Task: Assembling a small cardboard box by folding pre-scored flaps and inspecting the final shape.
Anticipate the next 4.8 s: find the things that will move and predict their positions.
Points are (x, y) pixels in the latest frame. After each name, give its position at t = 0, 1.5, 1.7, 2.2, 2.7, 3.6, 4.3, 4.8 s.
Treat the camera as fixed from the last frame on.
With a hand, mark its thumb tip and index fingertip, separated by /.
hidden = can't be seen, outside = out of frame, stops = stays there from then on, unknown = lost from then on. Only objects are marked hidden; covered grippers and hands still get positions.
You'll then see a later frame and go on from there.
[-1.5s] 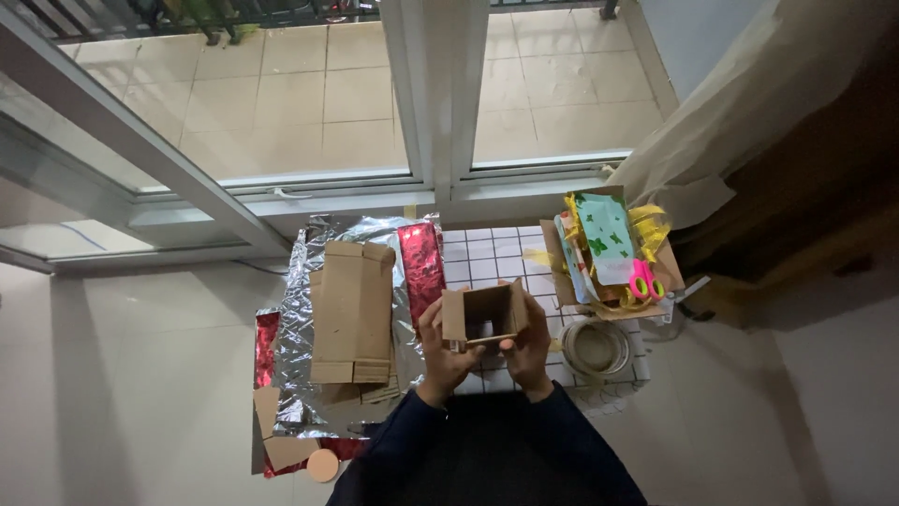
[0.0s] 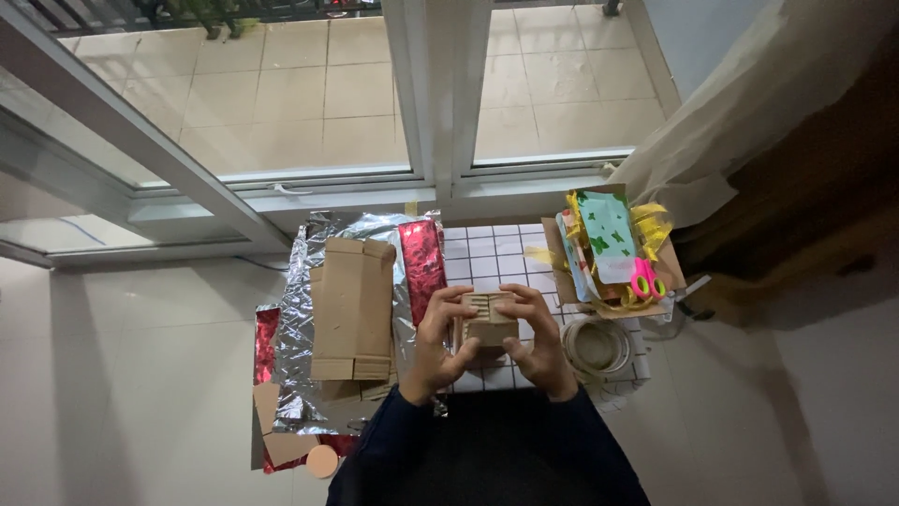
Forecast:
left hand: (481, 339)/(475, 312) (486, 348)/(474, 311) (492, 347)/(474, 310) (483, 335)/(483, 319) (493, 341)/(482, 301) (486, 351)/(460, 306) (464, 330)/(460, 300) (456, 331)/(464, 300)
right hand: (504, 337)/(495, 307) (506, 346)/(497, 306) (506, 343)/(497, 299) (528, 303)/(499, 283) (523, 301)/(491, 290) (517, 328)/(516, 289) (540, 332)/(518, 296) (518, 344)/(503, 303)

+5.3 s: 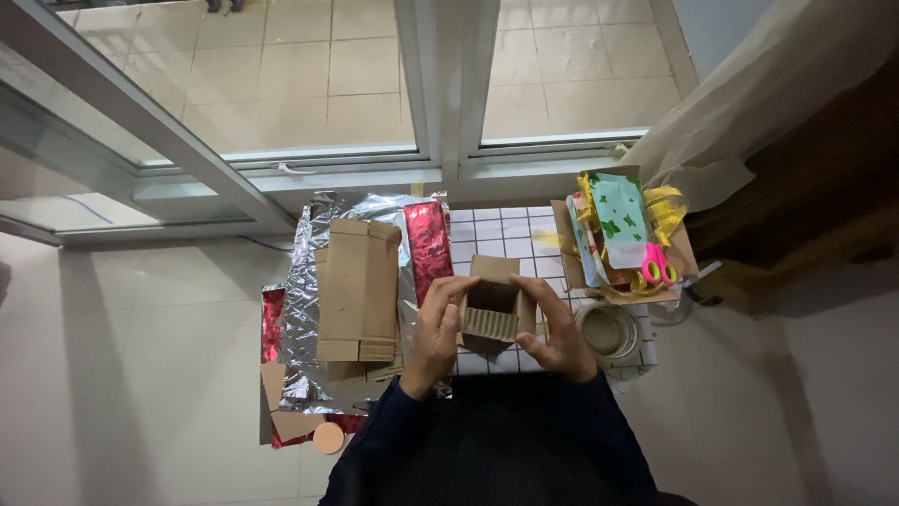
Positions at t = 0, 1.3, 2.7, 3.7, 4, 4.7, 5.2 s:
left hand: (449, 303)/(476, 279) (498, 345)/(479, 279) (490, 364)/(488, 306) (495, 332)/(439, 271) (496, 331)/(451, 270) (489, 340)/(493, 293) (494, 329)/(496, 282)
right hand: (513, 337)/(512, 278) (497, 348)/(516, 277) (519, 380)/(498, 326) (516, 337)/(553, 284) (517, 330)/(533, 277) (510, 343)/(507, 286) (520, 334)/(508, 279)

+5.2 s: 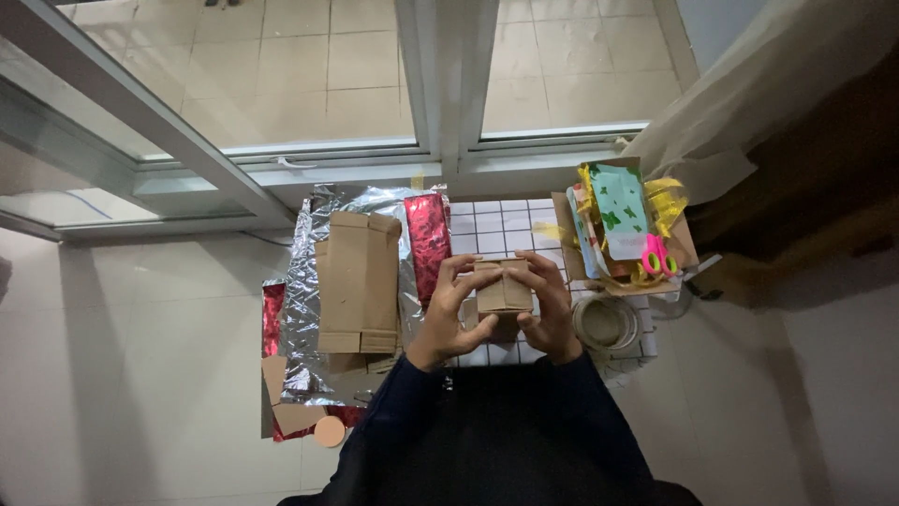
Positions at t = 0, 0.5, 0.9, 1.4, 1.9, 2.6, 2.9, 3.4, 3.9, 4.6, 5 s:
left hand: (495, 318)/(496, 271) (505, 354)/(498, 270) (497, 303)/(497, 273) (500, 296)/(463, 249) (503, 297)/(477, 248) (506, 297)/(487, 263) (524, 324)/(499, 279) (510, 307)/(491, 282) (514, 298)/(492, 275) (506, 311)/(500, 287) (503, 317)/(501, 276)
right hand: (520, 322)/(508, 268) (515, 360)/(509, 271) (518, 308)/(507, 274) (523, 294)/(511, 274) (522, 298)/(511, 274) (530, 305)/(524, 254) (549, 292)/(519, 258) (532, 267)/(511, 248) (522, 262)/(517, 253) (506, 306)/(514, 263) (502, 315)/(504, 265)

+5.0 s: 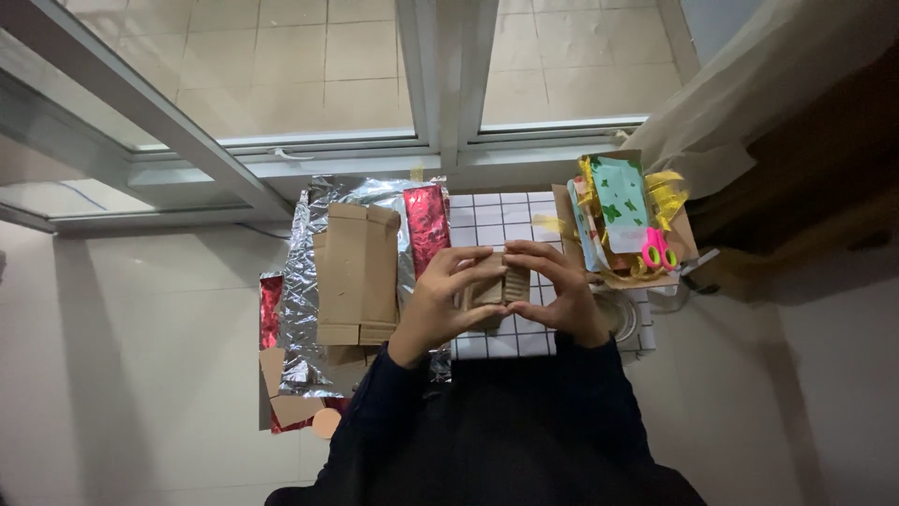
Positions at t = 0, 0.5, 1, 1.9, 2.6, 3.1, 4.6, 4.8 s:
left hand: (503, 310)/(502, 269) (501, 319)/(471, 273) (484, 315)/(455, 272) (473, 295)/(462, 251) (476, 286)/(486, 247) (469, 287)/(482, 239) (472, 295)/(493, 255) (473, 294)/(490, 252)
right hand: (503, 308)/(505, 258) (523, 304)/(519, 265) (542, 300)/(540, 281) (526, 291)/(524, 263) (532, 287)/(527, 259) (524, 292)/(523, 251) (513, 294)/(508, 288) (535, 298)/(508, 292)

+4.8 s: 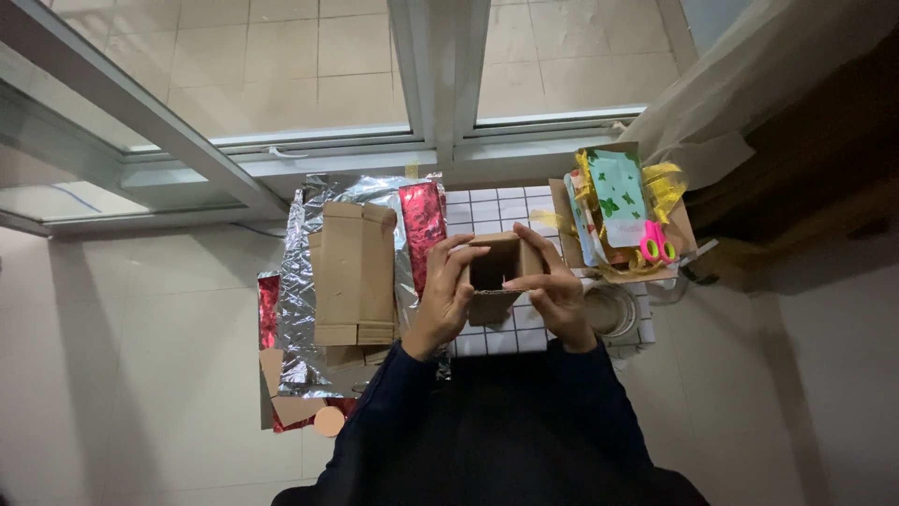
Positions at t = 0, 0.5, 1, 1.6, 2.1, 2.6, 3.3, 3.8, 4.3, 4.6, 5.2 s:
left hand: (469, 290)/(486, 247) (467, 287)/(483, 242) (497, 333)/(488, 244) (504, 315)/(481, 239) (507, 311)/(482, 239) (495, 298)/(433, 230) (494, 300)/(438, 253) (502, 299)/(478, 252) (507, 301)/(486, 247) (510, 328)/(493, 250) (506, 323)/(491, 251)
right hand: (532, 293)/(504, 288) (505, 310)/(502, 264) (497, 309)/(514, 238) (495, 304)/(510, 242) (497, 301)/(513, 240) (499, 292)/(553, 224) (500, 291)/(529, 237) (498, 288)/(522, 238) (503, 290)/(512, 248) (507, 287)/(512, 249) (494, 334)/(507, 254)

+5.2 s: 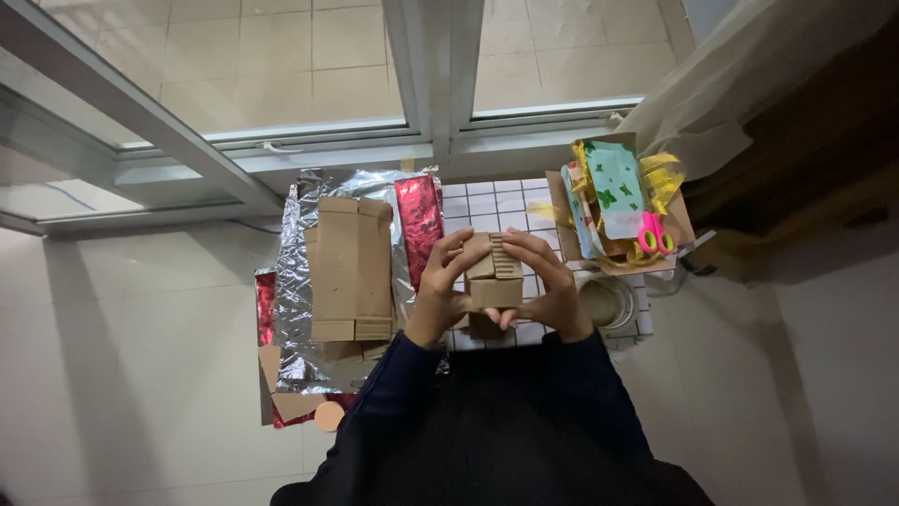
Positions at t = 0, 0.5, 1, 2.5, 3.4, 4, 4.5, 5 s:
small brown cardboard box: (493, 277) (492, 280) (491, 279) (496, 263) (499, 276) (499, 280) (498, 264) (499, 260)
left hand: (504, 318)/(488, 245) (492, 287)/(490, 253) (495, 277)/(485, 249) (492, 273)/(464, 227) (498, 293)/(497, 264) (501, 301)/(492, 275) (503, 286)/(495, 271) (511, 285)/(501, 267)
right hand: (492, 329)/(504, 248) (514, 277)/(503, 251) (514, 267)/(506, 254) (502, 286)/(520, 242) (502, 296)/(515, 253) (500, 295)/(506, 255) (514, 283)/(500, 245) (485, 292)/(499, 242)

